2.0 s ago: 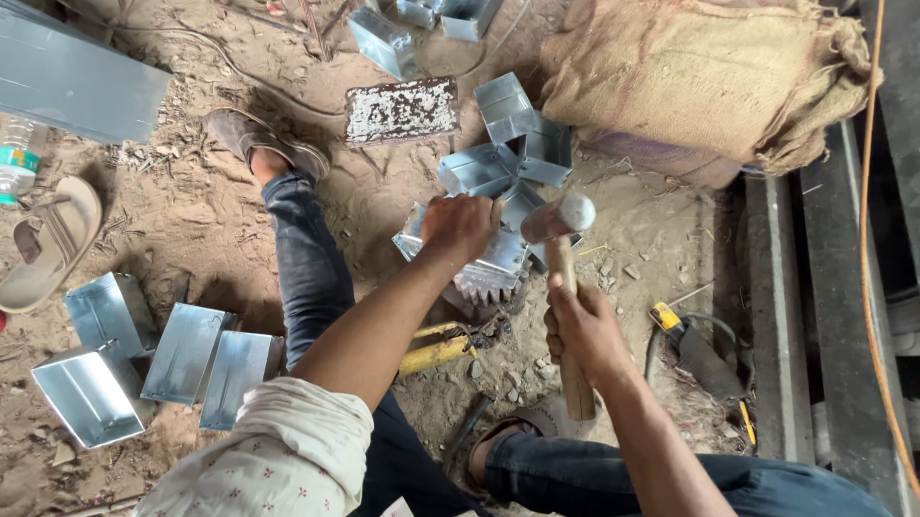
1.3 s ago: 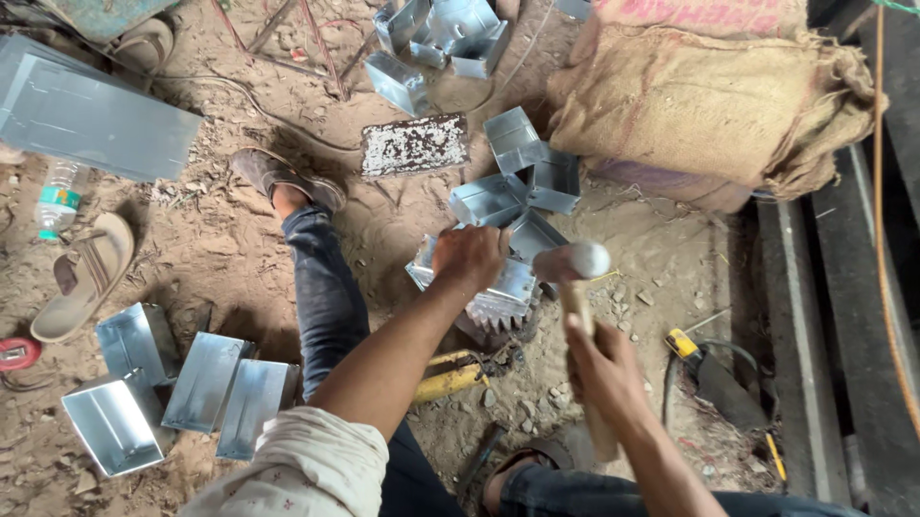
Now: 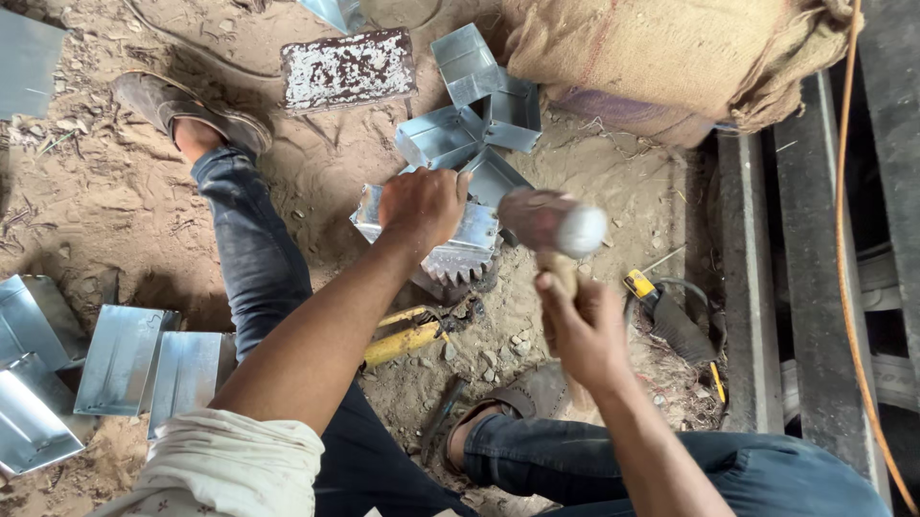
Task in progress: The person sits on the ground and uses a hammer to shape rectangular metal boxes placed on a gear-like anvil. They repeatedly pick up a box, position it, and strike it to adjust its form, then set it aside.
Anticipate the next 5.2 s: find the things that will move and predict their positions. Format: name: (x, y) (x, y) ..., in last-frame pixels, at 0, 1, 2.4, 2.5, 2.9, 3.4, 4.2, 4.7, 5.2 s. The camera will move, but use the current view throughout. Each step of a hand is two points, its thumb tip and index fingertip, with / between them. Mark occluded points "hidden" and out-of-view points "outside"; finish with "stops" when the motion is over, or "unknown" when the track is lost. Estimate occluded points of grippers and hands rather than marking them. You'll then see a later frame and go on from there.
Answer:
wooden-handled hammer: (561, 276) (590, 263) (533, 263) (534, 260) (520, 266) (500, 258) (506, 280) (554, 254) (609, 240)
rectangular sheet-metal box: (431, 230) (473, 231) (445, 191) (446, 196) (442, 194) (438, 191) (439, 185) (452, 185) (438, 187)
left hand: (467, 173)/(448, 198) (459, 265)/(458, 228) (485, 241)/(463, 230) (482, 242)/(462, 220) (482, 242)/(457, 220) (478, 241)/(457, 216) (479, 239)/(453, 228) (484, 237)/(459, 216) (455, 210)/(446, 200)
right hand: (539, 279)/(539, 308) (593, 244)/(573, 280) (527, 262)/(531, 304) (524, 257)/(531, 303) (519, 265)/(516, 303) (493, 279)/(521, 311) (497, 304)/(519, 327) (554, 270)/(543, 294) (608, 250)/(587, 279)

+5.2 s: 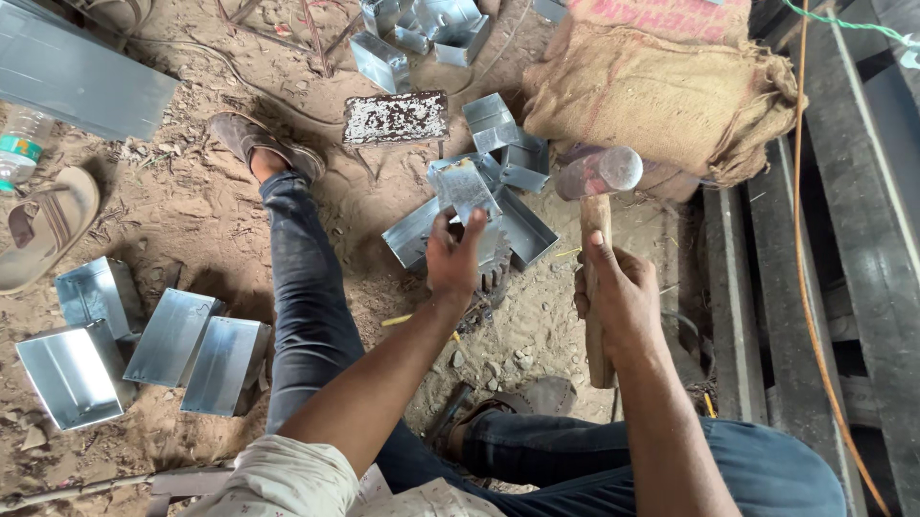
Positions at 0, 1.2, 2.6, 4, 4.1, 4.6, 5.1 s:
wooden-handled hammer: (597, 230) (605, 232) (599, 215) (553, 241) (554, 240) (555, 227) (592, 226)
rectangular sheet-metal box: (466, 197) (483, 216) (479, 218) (481, 222) (481, 223) (485, 224) (474, 228)
left hand: (478, 214)/(471, 209) (501, 166)/(482, 188) (500, 178)/(474, 197) (498, 181)/(472, 201) (500, 183)/(478, 198) (499, 181)/(483, 194) (497, 222)/(474, 201)
right hand: (595, 236)/(581, 263) (604, 246)/(580, 266) (598, 235)/(572, 263) (549, 248)/(551, 282) (554, 247)/(551, 276) (554, 235)/(546, 263) (585, 230)/(574, 256)

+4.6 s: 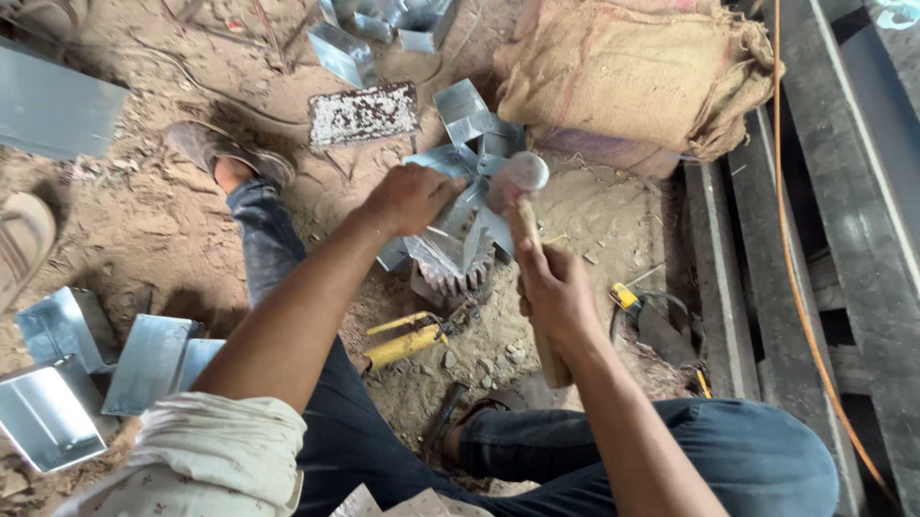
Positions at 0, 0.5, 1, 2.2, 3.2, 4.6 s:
wooden-handled hammer: (526, 233) (565, 231) (559, 225) (588, 249) (532, 265) (520, 280)
rectangular sheet-metal box: (454, 230) (443, 235) (445, 233) (456, 217) (429, 223) (428, 226)
left hand: (465, 184)/(450, 198) (466, 228)/(441, 205) (442, 254)/(443, 187) (473, 278)/(464, 281) (468, 279)/(464, 268) (471, 277)/(470, 269)
right hand: (525, 242)/(519, 271) (557, 236)/(548, 263) (554, 243)/(539, 269) (575, 258)/(564, 266) (513, 266)/(512, 287) (516, 273)/(514, 304)

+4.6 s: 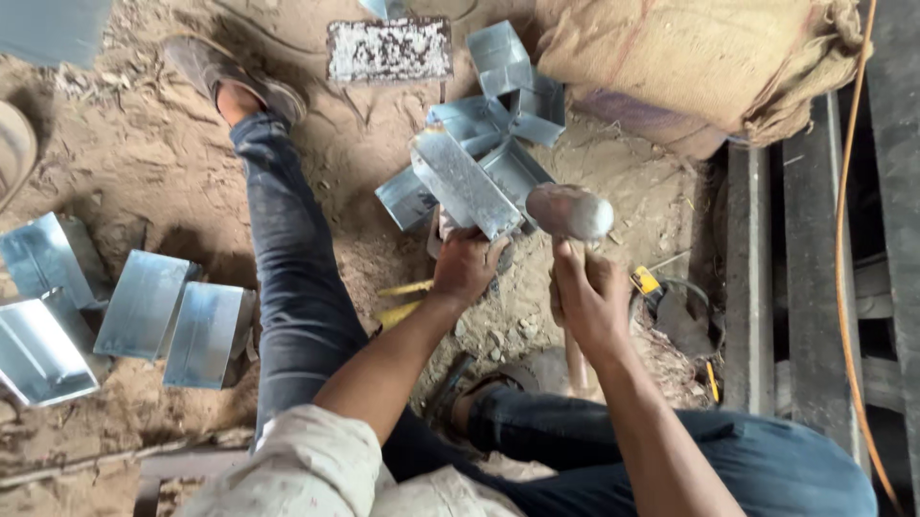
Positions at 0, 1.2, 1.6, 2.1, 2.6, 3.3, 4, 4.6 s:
wooden-handled hammer: (571, 256) (536, 274) (595, 256) (620, 249) (587, 253) (588, 224) (559, 315) (550, 347)
rectangular sheet-metal box: (464, 185) (468, 186) (464, 195) (491, 189) (474, 193) (471, 186) (469, 202) (494, 260)
left hand: (506, 245)/(505, 235) (502, 247)/(497, 238) (453, 198)/(446, 195) (488, 146)/(489, 160) (517, 172)/(502, 179) (511, 183)/(502, 187) (505, 199)/(487, 208) (491, 304)/(480, 294)
right hand: (568, 249)/(560, 281) (521, 270)/(539, 302) (587, 243)/(577, 277) (602, 232)/(592, 266) (570, 236)/(563, 273) (578, 217)/(562, 255) (540, 306)/(549, 318) (526, 255)/(515, 256)

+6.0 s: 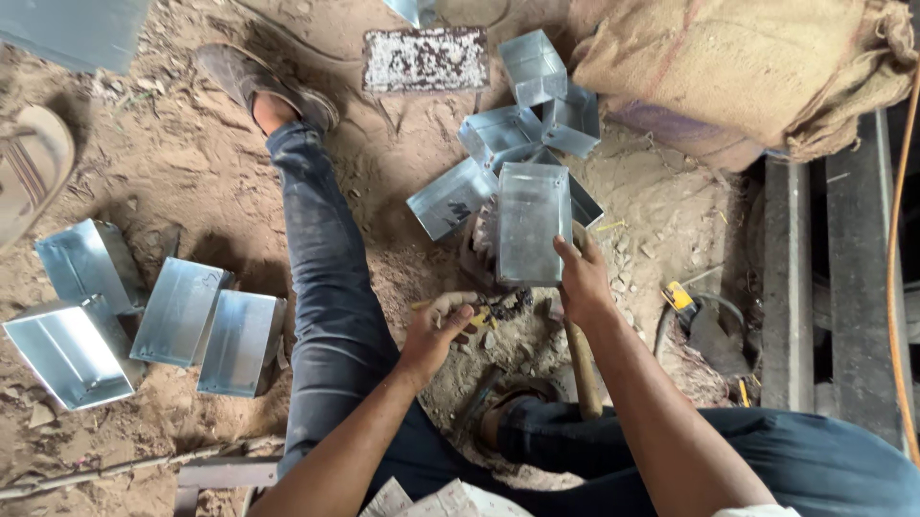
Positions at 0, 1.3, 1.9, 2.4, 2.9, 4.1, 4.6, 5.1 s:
wooden-handled hammer: (578, 352) (613, 319) (834, 369) outside (690, 304) (606, 346) stops
dark steel chisel: (477, 398) (477, 398) (477, 398) (477, 398) (475, 406) (510, 199) (518, 179) (468, 225)
left hand: (469, 306)/(476, 297) (480, 306)/(483, 300) (450, 267)/(452, 263) (483, 339)/(475, 339) (500, 383)/(490, 370) (512, 188)/(498, 155) (512, 180)/(502, 161) (502, 224)/(463, 209)
right hand: (558, 238)/(557, 222) (609, 310)/(612, 291) (845, 446)/(804, 411) (795, 481)/(784, 421) (630, 320)/(645, 324) (587, 329)/(589, 338) (587, 329)/(580, 333) (587, 327)/(582, 332)

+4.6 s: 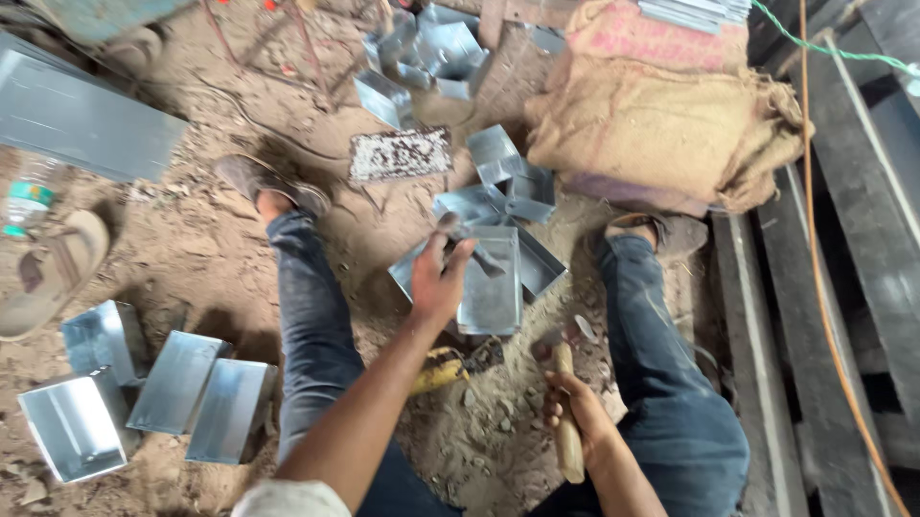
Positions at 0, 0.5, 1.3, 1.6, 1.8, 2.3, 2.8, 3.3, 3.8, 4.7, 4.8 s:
wooden-handled hammer: (563, 376) (565, 381) (556, 385) (558, 384) (557, 383) (555, 384) (563, 380) (562, 394) (598, 358) (740, 281) (764, 268)
dark steel chisel: (467, 244) (441, 287) (447, 238) (471, 243) (469, 249) (471, 250) (470, 254) (475, 250) (477, 248) (483, 259) (487, 261)
left hand: (468, 246)/(461, 231) (473, 285)/(438, 274) (443, 215)/(439, 199) (486, 245)/(481, 222) (485, 251)/(476, 228) (490, 257)/(482, 230) (491, 263)/(485, 240) (491, 261)/(483, 240) (494, 266)/(487, 248) (504, 277)/(506, 251) (507, 279)/(506, 252)
right hand: (556, 377)/(551, 381) (556, 375)/(552, 381) (553, 381)/(542, 383) (554, 380)/(543, 383) (551, 376)/(544, 382) (548, 378)/(542, 383) (541, 389)/(549, 391) (542, 387)/(549, 405) (581, 380)/(574, 404) (567, 283)/(590, 298) (565, 281)/(587, 295)

